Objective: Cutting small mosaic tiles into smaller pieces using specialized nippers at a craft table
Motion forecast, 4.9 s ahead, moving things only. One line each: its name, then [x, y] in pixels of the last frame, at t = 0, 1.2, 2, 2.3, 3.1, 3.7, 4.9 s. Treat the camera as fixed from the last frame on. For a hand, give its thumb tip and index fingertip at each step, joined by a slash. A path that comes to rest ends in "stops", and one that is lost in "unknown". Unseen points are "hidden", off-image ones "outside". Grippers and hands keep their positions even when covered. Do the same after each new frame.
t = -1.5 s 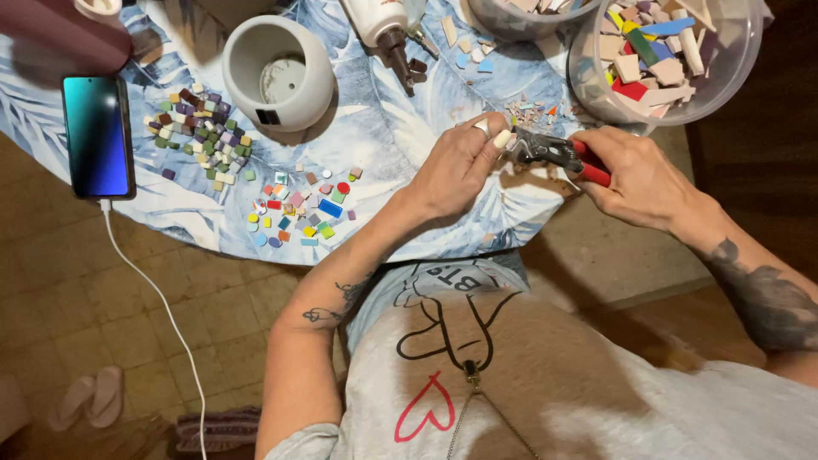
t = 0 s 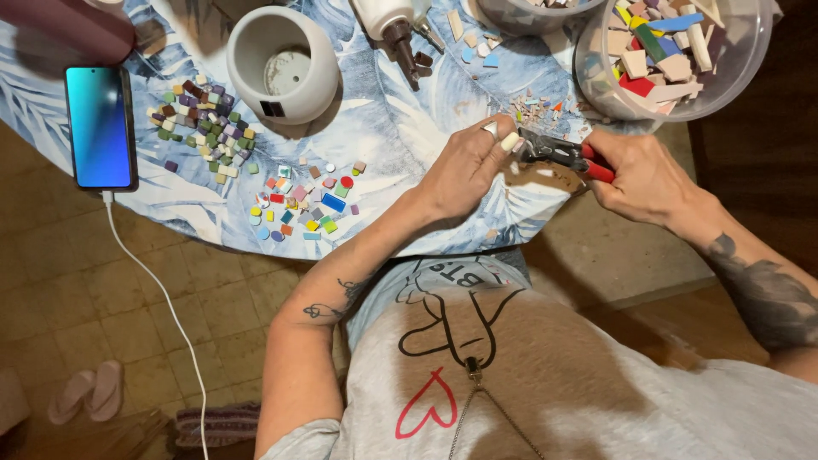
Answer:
red-handled tile nippers: [565, 155] [558, 151] [560, 150] [557, 148] [557, 150] [585, 146] [568, 122]
small pink tile piece: [519, 144] [510, 143] [511, 142] [509, 141] [503, 142] [490, 142] [472, 115]
left hand: [511, 140]/[506, 154] [500, 137]/[494, 156] [503, 138]/[490, 156] [503, 137]/[489, 154] [498, 137]/[481, 157] [487, 143]/[472, 156] [461, 114]/[475, 100]
right hand: [594, 172]/[598, 167] [568, 170]/[590, 165] [583, 178]/[570, 134] [580, 178]/[565, 126] [580, 172]/[575, 158] [553, 172]/[533, 154] [526, 156]/[523, 136]

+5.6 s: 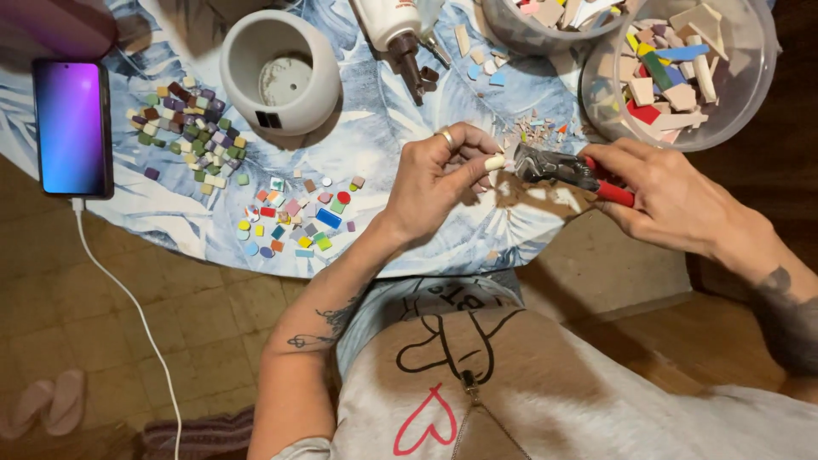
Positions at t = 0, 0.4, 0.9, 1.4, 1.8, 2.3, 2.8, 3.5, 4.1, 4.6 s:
red-handled tile nippers: [570, 171] [565, 174] [566, 177] [562, 179] [567, 182] [567, 182] [565, 181] [567, 187] stops
left hand: [493, 160]/[496, 153] [500, 166]/[502, 164] [492, 162]/[493, 174] [501, 170]/[495, 182] [507, 174]/[501, 186] [507, 172]/[490, 197] [505, 170]/[497, 188] [511, 171]/[492, 194] [507, 171]/[495, 195] [507, 174]/[500, 193]
right hand: [602, 199]/[584, 154] [607, 204]/[581, 151] [597, 201]/[583, 164] [592, 204]/[576, 165] [595, 200]/[586, 181] [594, 200]/[594, 192] [600, 203]/[592, 189] [590, 212]/[576, 163] [591, 209]/[575, 182] [584, 215]/[570, 174]

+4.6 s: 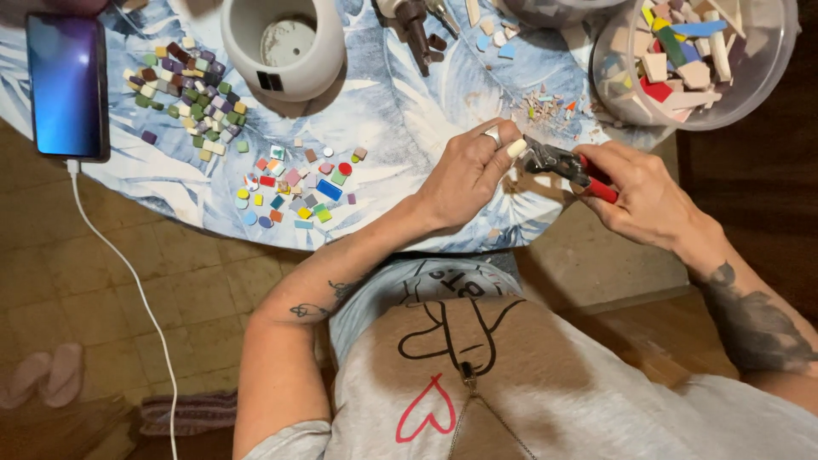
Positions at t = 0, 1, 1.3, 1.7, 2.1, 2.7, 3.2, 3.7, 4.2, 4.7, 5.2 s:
red-handled tile nippers: [570, 169] [577, 168] [577, 148] [552, 155] [549, 160] [525, 162] [524, 152] [517, 182] [466, 158] [413, 192] [308, 264]
small pink tile piece: hidden [444, 142] [410, 148] [418, 162] [386, 160] [344, 156] [313, 154] stops
left hand: [514, 143]/[506, 164] [419, 138]/[432, 121] [364, 143]/[405, 131] [406, 177]/[405, 148] [309, 178]/[304, 166] [289, 172]/[233, 150] unknown
right hand: [589, 193]/[577, 151] [540, 183]/[533, 161] [535, 175]/[527, 152] [508, 185]/[506, 159] [510, 194]/[521, 150] [494, 197]/[501, 166] [499, 185]/[498, 167] [517, 201]/[499, 164] [460, 192]/[466, 140] [480, 295]/[458, 202] [505, 224]/[486, 150]

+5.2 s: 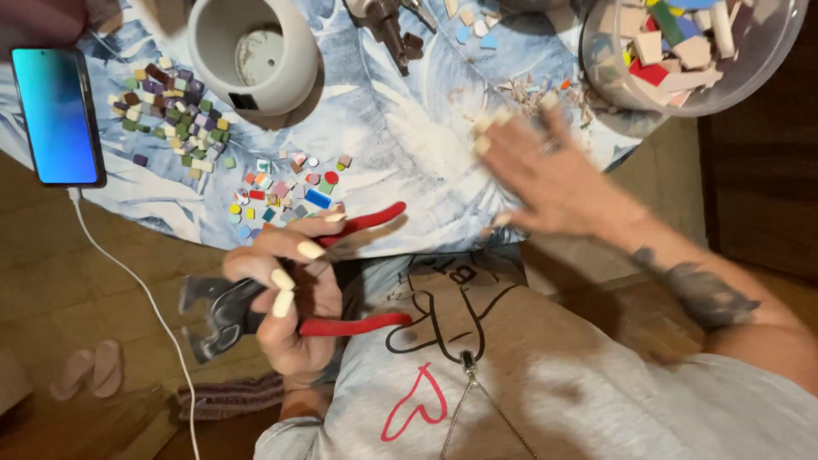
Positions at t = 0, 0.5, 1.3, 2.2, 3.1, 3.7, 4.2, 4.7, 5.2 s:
red-handled tile nippers: [275, 300] [477, 216] [500, 168] [503, 163] [478, 171] [558, 147] [611, 138] [606, 140] [575, 133]
small pink tile piece: hidden hidden hidden hidden hidden [445, 88] [507, 146] [515, 153] [495, 154]
left hand: [284, 295]/[283, 281] [505, 222]/[520, 195] outside outside outside [447, 83]/[442, 86] [504, 153]/[505, 152] [500, 153]/[502, 170] [491, 155]/[489, 173]
right hand: [490, 225]/[466, 152] [480, 199]/[439, 194] [491, 176]/[489, 134] [487, 177]/[489, 131] [466, 192]/[471, 144] [504, 171]/[511, 145] [507, 155]/[549, 130] [509, 157]/[544, 139] [536, 159]/[544, 154]

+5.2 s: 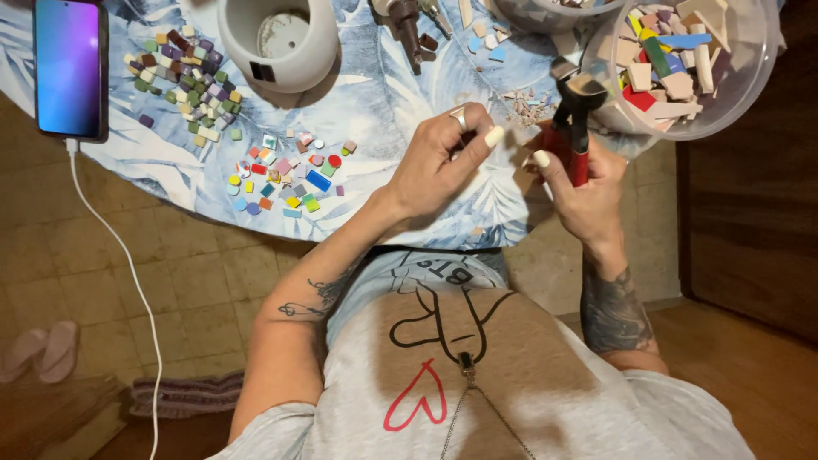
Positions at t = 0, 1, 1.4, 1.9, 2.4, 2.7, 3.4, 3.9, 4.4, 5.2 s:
red-handled tile nippers: [574, 128] [583, 171] [592, 159] [558, 142] [547, 144] [549, 144] [559, 155] stops
small pink tile piece: [500, 133] [488, 148] [487, 139] [507, 121] [496, 125] [498, 122] [510, 135] [509, 139] stops
left hand: [496, 133]/[492, 153] [483, 129]/[490, 152] [483, 123]/[478, 147] [500, 112]/[485, 137] [490, 112]/[487, 133] [492, 113]/[480, 136] [502, 130]/[490, 150] [500, 133]/[490, 146] [504, 132]/[487, 152] [497, 133]/[481, 149]
right hand: [535, 149]/[543, 146] [513, 177]/[531, 161] [537, 164]/[537, 155] [579, 173]/[579, 145] [570, 172]/[568, 130] [573, 168]/[570, 152] [582, 182]/[587, 177] [589, 181]/[590, 182] [579, 189]/[571, 153] [574, 179]/[569, 162]

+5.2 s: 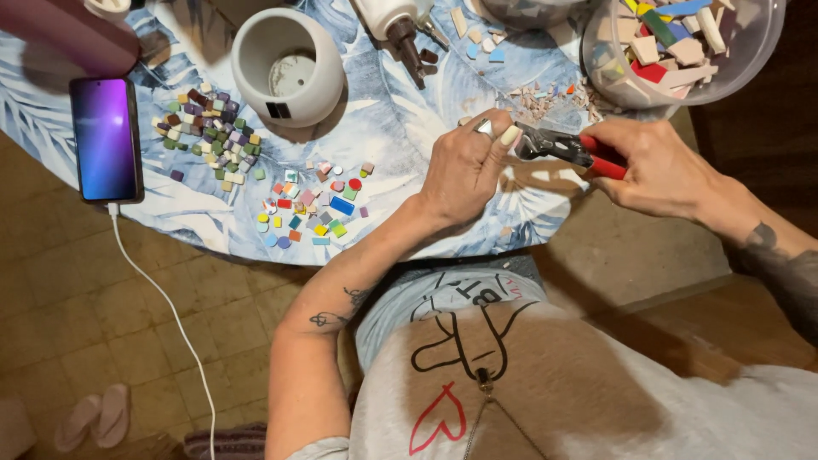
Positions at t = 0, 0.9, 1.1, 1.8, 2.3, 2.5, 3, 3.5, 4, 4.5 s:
red-handled tile nippers: [571, 149] [583, 137] [581, 138] [575, 140] [568, 147] stops
left hand: [512, 134]/[497, 153] [515, 147]/[505, 166] [515, 147]/[503, 168] [501, 135]/[499, 147] [509, 136]/[500, 150] [508, 136]/[498, 150] [508, 137]/[493, 162] [510, 140]/[495, 169] stops
right hand: [595, 169]/[586, 153] [582, 169]/[590, 161] [579, 170]/[590, 167] [592, 170]/[582, 130] [598, 175]/[576, 126] [594, 175]/[576, 126] [594, 172]/[576, 138] [598, 167]/[583, 154] [592, 176]/[574, 135] [591, 175]/[578, 151]

